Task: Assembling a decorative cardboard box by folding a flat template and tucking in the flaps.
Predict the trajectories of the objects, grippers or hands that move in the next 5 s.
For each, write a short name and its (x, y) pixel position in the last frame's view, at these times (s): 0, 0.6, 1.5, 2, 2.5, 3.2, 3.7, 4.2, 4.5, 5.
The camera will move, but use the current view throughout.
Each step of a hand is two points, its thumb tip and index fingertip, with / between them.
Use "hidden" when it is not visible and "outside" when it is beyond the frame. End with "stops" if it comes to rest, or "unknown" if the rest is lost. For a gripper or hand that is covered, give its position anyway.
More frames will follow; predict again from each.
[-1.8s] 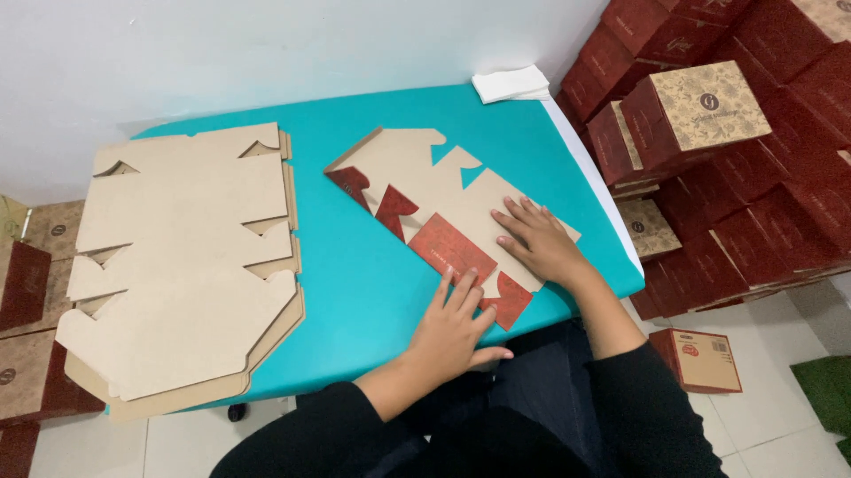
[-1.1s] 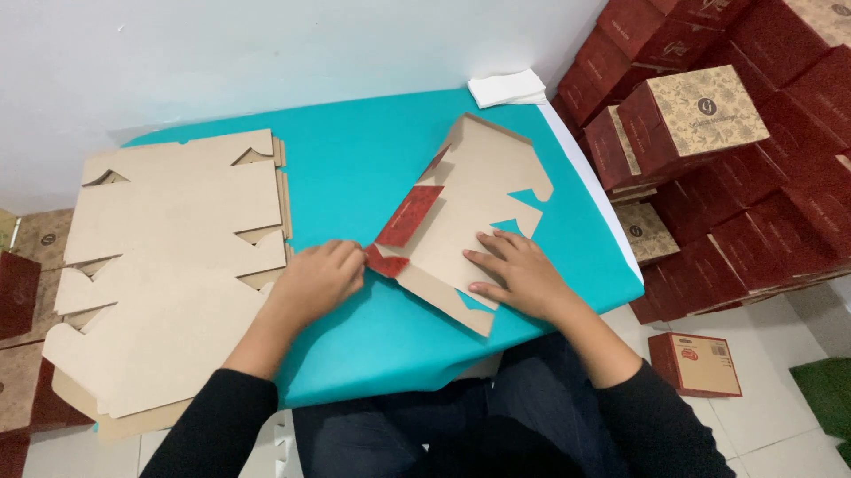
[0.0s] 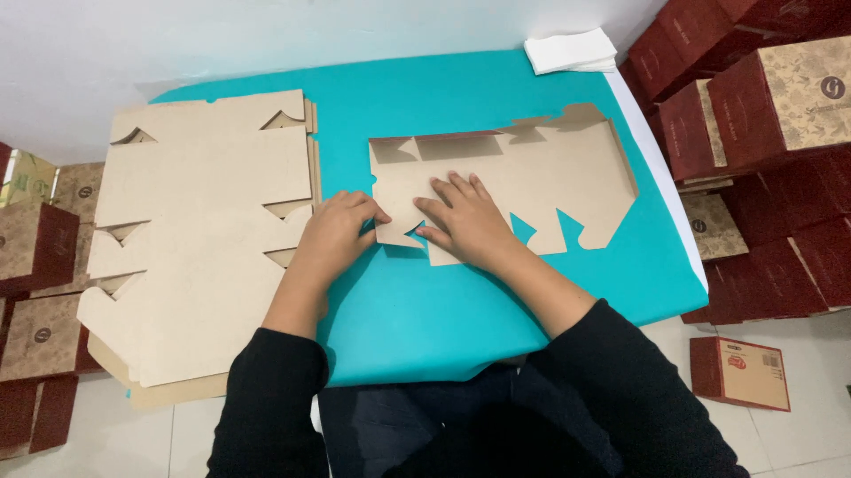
red and tan cardboard box: (503, 183) (499, 186) (499, 190) (502, 190) (506, 191) (510, 183) (506, 166) (500, 163) stops
left hand: (371, 233)/(381, 226) (383, 216)/(370, 199) (380, 221)/(366, 186) (382, 219)/(373, 192) (380, 221)/(380, 194) (410, 209)/(405, 210) (432, 237)/(436, 205) (434, 239)/(430, 211) stops
right hand: (419, 231)/(417, 200) (417, 213)/(421, 211) (403, 231)/(400, 216) (423, 223)/(430, 222) (430, 232)/(426, 224) (489, 269)/(472, 219) (492, 189)/(511, 168) (462, 204)/(461, 198) (453, 222)/(449, 217) (509, 207)/(509, 202)

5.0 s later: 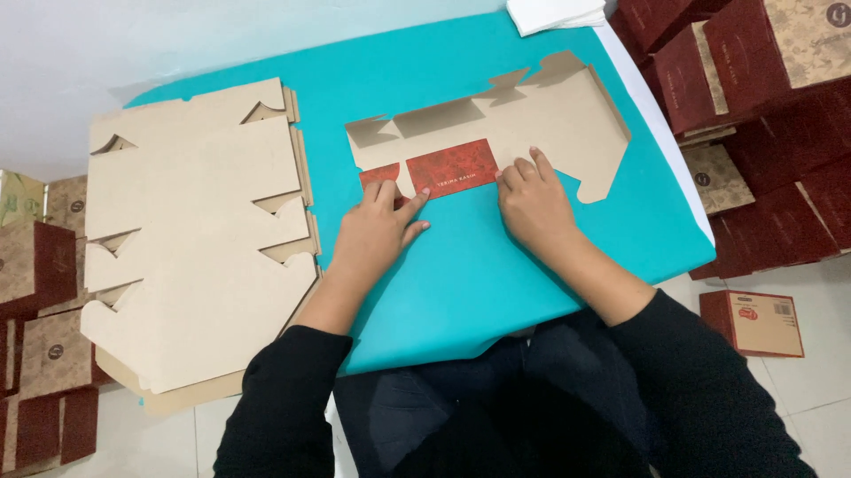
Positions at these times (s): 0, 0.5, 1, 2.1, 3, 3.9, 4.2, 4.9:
left hand: (426, 220)/(422, 197) (401, 194)/(404, 185) (401, 211)/(393, 188) (501, 213)/(496, 183) (503, 219)/(497, 184) (499, 176)/(496, 177) (500, 179)/(502, 175) (552, 206)/(551, 168)
right hand: (503, 182)/(502, 176) (538, 241)/(538, 176) (543, 185)/(544, 180) (508, 162)/(507, 156) (542, 197)/(538, 177) (604, 227)/(625, 146) (616, 191)/(624, 135) (605, 158)/(612, 140)

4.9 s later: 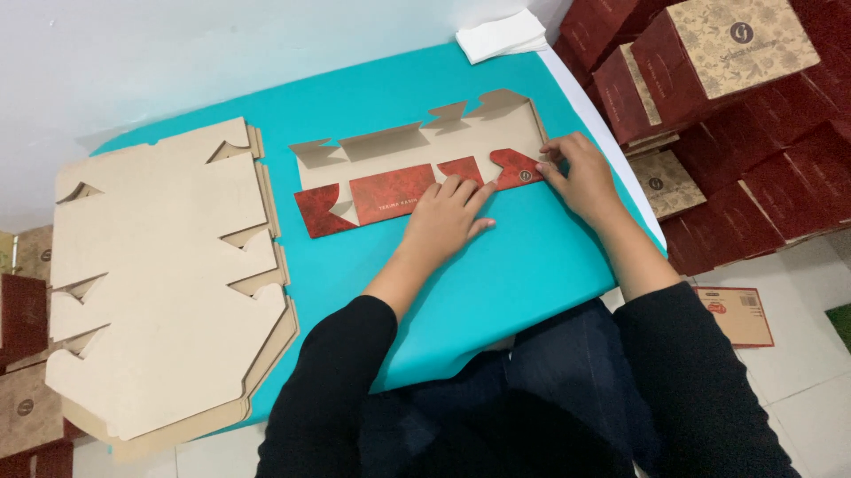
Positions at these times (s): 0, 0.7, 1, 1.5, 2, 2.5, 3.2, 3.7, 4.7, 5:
red and tan cardboard box: (422, 163) (418, 159) (419, 169) (409, 169) (364, 153) (408, 176) (397, 174) (399, 174) (394, 167) (387, 163)
left hand: (492, 219)/(489, 184) (514, 222)/(496, 182) (423, 218)/(413, 176) (324, 223)/(295, 205) (326, 216)/(314, 215) (339, 224)/(326, 213) (335, 222)/(334, 213) (346, 215)/(349, 200) (341, 211)/(339, 206) (341, 211)/(339, 203)
right hand: (539, 171)/(544, 154) (531, 204)/(537, 165) (527, 208)/(531, 168) (499, 198)/(508, 163) (372, 195)/(361, 168) (377, 208)/(378, 201) (375, 207)/(377, 202) (380, 200)/(379, 203) (448, 174)/(441, 167) (397, 164)/(401, 174)

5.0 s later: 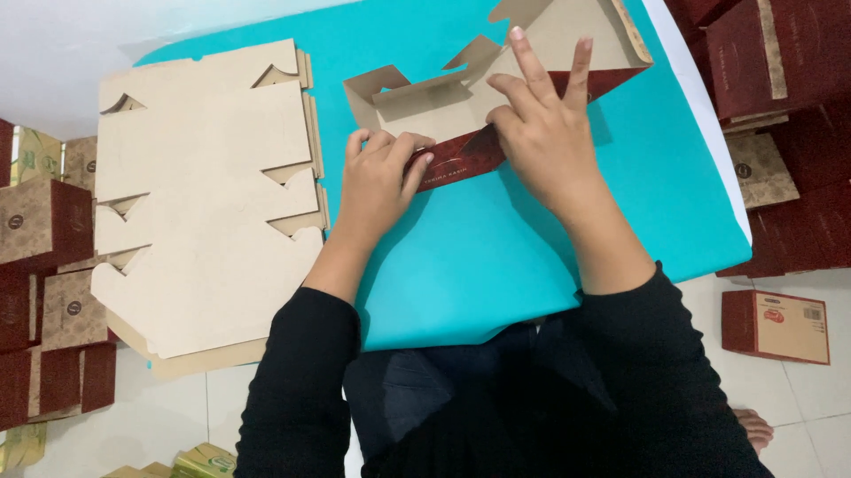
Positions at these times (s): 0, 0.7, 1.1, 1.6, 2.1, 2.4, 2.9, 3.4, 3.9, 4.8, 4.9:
red and tan cardboard box: (485, 104) (467, 96) (465, 96) (464, 93) (447, 100) (449, 99) (454, 92) (464, 80) (473, 78) (465, 68) (462, 68)
left hand: (426, 152)/(425, 143) (432, 161)/(431, 151) (435, 155)/(432, 148) (436, 155)/(431, 148) (436, 149)/(424, 138) (440, 156)/(426, 142) (370, 111)/(344, 78) (443, 159)/(435, 121) (442, 152)/(447, 112) (444, 120)/(441, 111) (440, 118)/(437, 111)
right hand: (495, 106)/(496, 118) (458, 128)/(464, 127) (476, 132)/(465, 135) (477, 137)/(460, 142) (453, 145)/(439, 137) (454, 146)/(441, 141) (489, 133)/(479, 127) (505, 90)/(504, 81) (492, 132)/(492, 121) (489, 128)/(497, 120) (490, 125)/(497, 118)

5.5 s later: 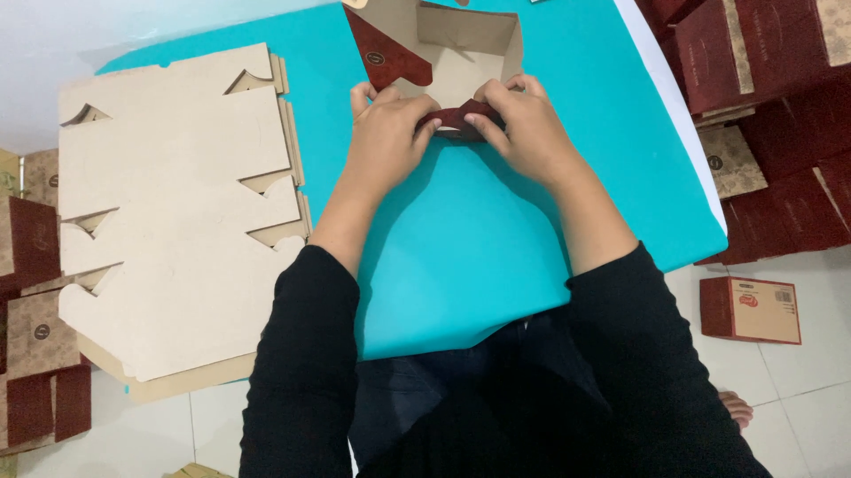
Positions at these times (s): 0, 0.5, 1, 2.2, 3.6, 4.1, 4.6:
left hand: (434, 118)/(434, 116) (437, 120)/(436, 99) (434, 113)/(430, 113) (414, 121)/(414, 103) (447, 113)/(445, 109) (447, 118)/(453, 87) (432, 100)/(438, 94)
right hand: (474, 121)/(479, 106) (481, 113)/(457, 87) (466, 120)/(445, 86) (468, 115)/(450, 95) (466, 115)/(460, 109) (459, 121)/(456, 115) (468, 124)/(464, 114)

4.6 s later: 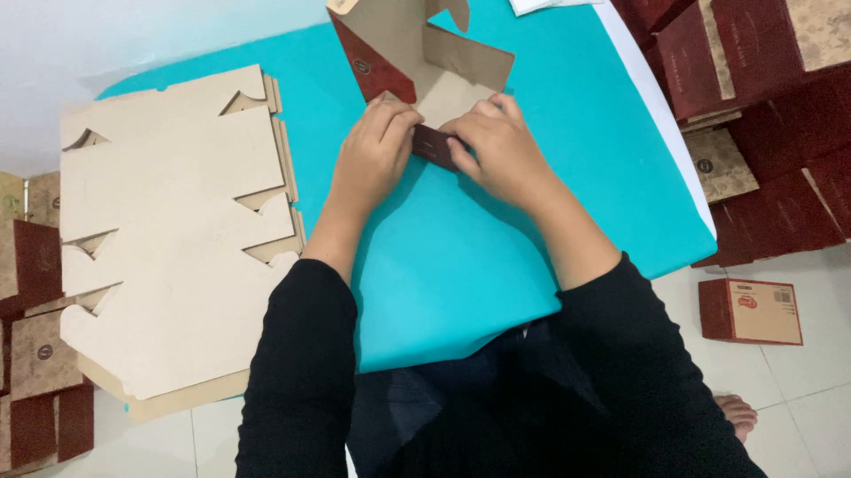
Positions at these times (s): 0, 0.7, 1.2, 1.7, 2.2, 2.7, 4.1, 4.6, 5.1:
red and tan cardboard box: (432, 80) (445, 54) (440, 53) (438, 55) (439, 65) (446, 70) (442, 94) (446, 100) (446, 103)
white paper napkin: (548, 4) (548, 4) outside outside outside (440, 124) (446, 139) stops
left hand: (414, 122)/(420, 117) (439, 147)/(414, 117) (449, 156)/(425, 114) (442, 153)/(421, 114) (438, 155)/(411, 112) (442, 163)/(405, 133) (380, 88)/(357, 41) stops
right hand: (450, 143)/(446, 134) outside outside outside outside (468, 105)/(492, 114) (510, 33)/outside (519, 43)/(510, 11) (518, 45)/(509, 10)

